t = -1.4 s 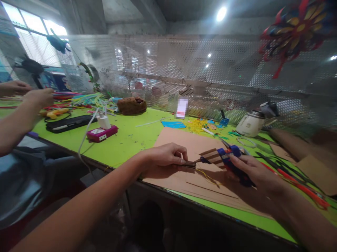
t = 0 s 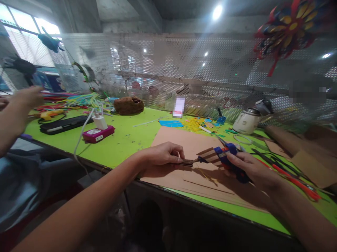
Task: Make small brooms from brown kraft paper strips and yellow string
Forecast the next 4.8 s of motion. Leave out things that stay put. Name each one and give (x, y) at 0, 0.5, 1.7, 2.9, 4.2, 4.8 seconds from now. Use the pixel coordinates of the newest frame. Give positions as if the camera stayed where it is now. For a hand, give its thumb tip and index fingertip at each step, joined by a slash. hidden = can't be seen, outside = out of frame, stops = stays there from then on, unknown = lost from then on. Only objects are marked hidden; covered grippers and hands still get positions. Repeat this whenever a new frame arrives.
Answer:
bundle of dark brown paper strips: (184, 163) (185, 163) (185, 163) (185, 164) (185, 161) (186, 156)
yellow string: (204, 174) (204, 174) (205, 175) (204, 175) hidden (135, 156)
left hand: (184, 164)/(182, 164) (183, 164)/(183, 165) (184, 164)/(183, 165) (184, 165)/(184, 165) (183, 165)/(183, 161) (184, 155)/(182, 159)
right hand: (226, 156)/(226, 169) (222, 155)/(220, 169) (223, 155)/(225, 170) (223, 157)/(224, 170) (229, 154)/(228, 167) (230, 150)/(228, 162)

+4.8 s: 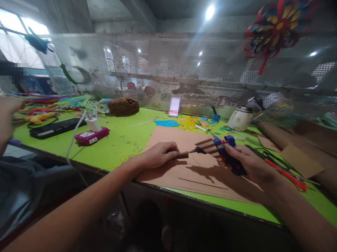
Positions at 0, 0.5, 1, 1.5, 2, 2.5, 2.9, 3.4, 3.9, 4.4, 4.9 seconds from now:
blue hot glue gun: (223, 150) (224, 149) (221, 148) (218, 155) (212, 156) (213, 155) (213, 156) (221, 147) (206, 158) (214, 168) (220, 173)
bundle of dark brown paper strips: (181, 155) (180, 166) (179, 170) (180, 171) stops
left hand: (179, 154)/(177, 158) (179, 166)/(179, 166) (181, 171)/(177, 172) (175, 171)/(172, 177) (176, 173)/(171, 181) (177, 173)/(170, 181) (176, 172)/(170, 180) (175, 170)/(172, 178) (174, 174)/(172, 180) stops
right hand: (223, 147)/(221, 159) (223, 145)/(221, 157) (222, 146)/(218, 155) (221, 157)/(221, 171) (217, 161)/(218, 175) (217, 161)/(222, 175) (217, 161)/(223, 175) (224, 148)/(227, 163) (209, 164)/(211, 174) (217, 177)/(221, 186) (222, 184)/(220, 187)

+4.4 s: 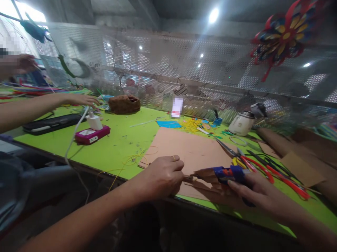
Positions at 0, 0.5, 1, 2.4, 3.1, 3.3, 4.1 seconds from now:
blue hot glue gun: (227, 176) (232, 180) (228, 177) (220, 139) (220, 147) stops
light brown kraft paper strip: (205, 190) (205, 190) (205, 190) (205, 190) (205, 190) (205, 190) (192, 183)
left hand: (180, 178)/(175, 184) (180, 178)/(176, 184) (180, 176)/(183, 180) (183, 175)/(180, 179) (185, 177)/(183, 179) (188, 177)/(182, 178) (189, 177)/(181, 178)
right hand: (228, 184)/(229, 193) (231, 191)/(228, 193) (227, 182)/(226, 193) (223, 143)/(223, 143) (208, 188)/(211, 196) (210, 192)/(208, 197) (205, 189)/(203, 196)

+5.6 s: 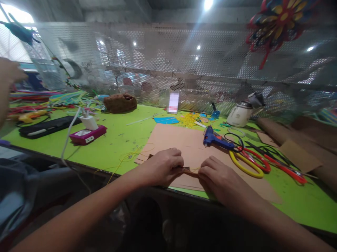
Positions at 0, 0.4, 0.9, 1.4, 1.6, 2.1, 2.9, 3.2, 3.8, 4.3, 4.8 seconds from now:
bundle of dark brown paper strips: (183, 170) (182, 169) (178, 167) (180, 167) (179, 166) (176, 164) hidden hidden hidden hidden (151, 158)
light brown kraft paper strip: (194, 174) (193, 170) (201, 171) (191, 170) (187, 168) (186, 168) (184, 168) (184, 164) (184, 166) (190, 167) (194, 168)
left hand: (184, 170)/(179, 173) (185, 169)/(182, 172) (187, 169)/(181, 172) (187, 168)/(181, 170) (187, 168)/(182, 170) (185, 167)/(180, 165) (182, 165)/(180, 166) (181, 165)/(180, 166) (181, 165)/(184, 167) stops
right hand: (201, 176)/(201, 183) (202, 169)/(205, 177) (219, 171)/(221, 178) (193, 168)/(193, 168) (191, 168)/(187, 169) (189, 166)/(187, 170) (191, 170)/(189, 173) (190, 172)/(185, 171) (191, 170)/(186, 168) (201, 169)/(196, 167) (203, 162)/(195, 157)

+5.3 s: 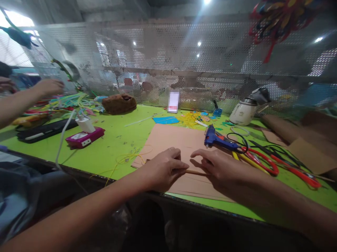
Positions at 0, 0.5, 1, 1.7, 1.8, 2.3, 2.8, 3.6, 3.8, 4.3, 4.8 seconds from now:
bundle of dark brown paper strips: (149, 161) (149, 161) (148, 160) (150, 158) (150, 157) (151, 156) (152, 156) (152, 154) (153, 153) (153, 151) (153, 150)
light brown kraft paper strip: (196, 172) (193, 172) (192, 169) (192, 167) (193, 167) (194, 167) (194, 167) (196, 166) (198, 166) (200, 164) (201, 163)
left hand: (187, 171)/(189, 173) (188, 170)/(190, 172) (185, 168)/(186, 171) (185, 162)/(181, 167) (185, 162)/(182, 167) (185, 160)/(184, 165) (189, 167)/(186, 170) (190, 162)/(183, 169) (191, 161)/(184, 168) (188, 158)/(186, 163) (184, 158)/(186, 162)
right hand: (201, 163)/(192, 160) (205, 173)/(202, 178) (202, 167)/(201, 166) (204, 166)/(197, 164) (203, 166)/(197, 164) (204, 164)/(197, 163) (203, 163)/(197, 165) (213, 172)/(209, 170) (215, 171)/(209, 162) (216, 165)/(209, 157) (217, 163)/(215, 165)

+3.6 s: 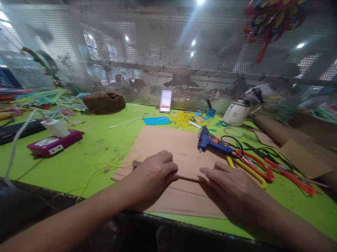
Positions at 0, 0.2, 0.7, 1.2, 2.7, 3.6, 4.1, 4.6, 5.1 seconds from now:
bundle of dark brown paper strips: (137, 165) (137, 164) (138, 160) (140, 159) (141, 156) (141, 157) (142, 156) (141, 153) (142, 152)
light brown kraft paper strip: (189, 178) (190, 178) (193, 174) (194, 173) (193, 167) (192, 165) stops
yellow string: (105, 169) (106, 169) (104, 172) (105, 173) (108, 169) (108, 169) (109, 168) (108, 167) (109, 163)
left hand: (181, 174)/(173, 181) (182, 173)/(175, 180) (179, 169)/(177, 173) (175, 167)/(177, 172) (179, 164)/(178, 169) (180, 164)/(176, 163) (181, 165)/(173, 168) (178, 161)/(175, 164) (178, 160)/(174, 166)
right hand: (207, 185)/(203, 182) (210, 183)/(203, 173) (211, 176)/(202, 165) (212, 172)/(210, 174) (211, 167)/(210, 176) (208, 162)/(210, 173) (209, 167)/(206, 170) (207, 165)/(206, 165) (207, 162)/(209, 168)

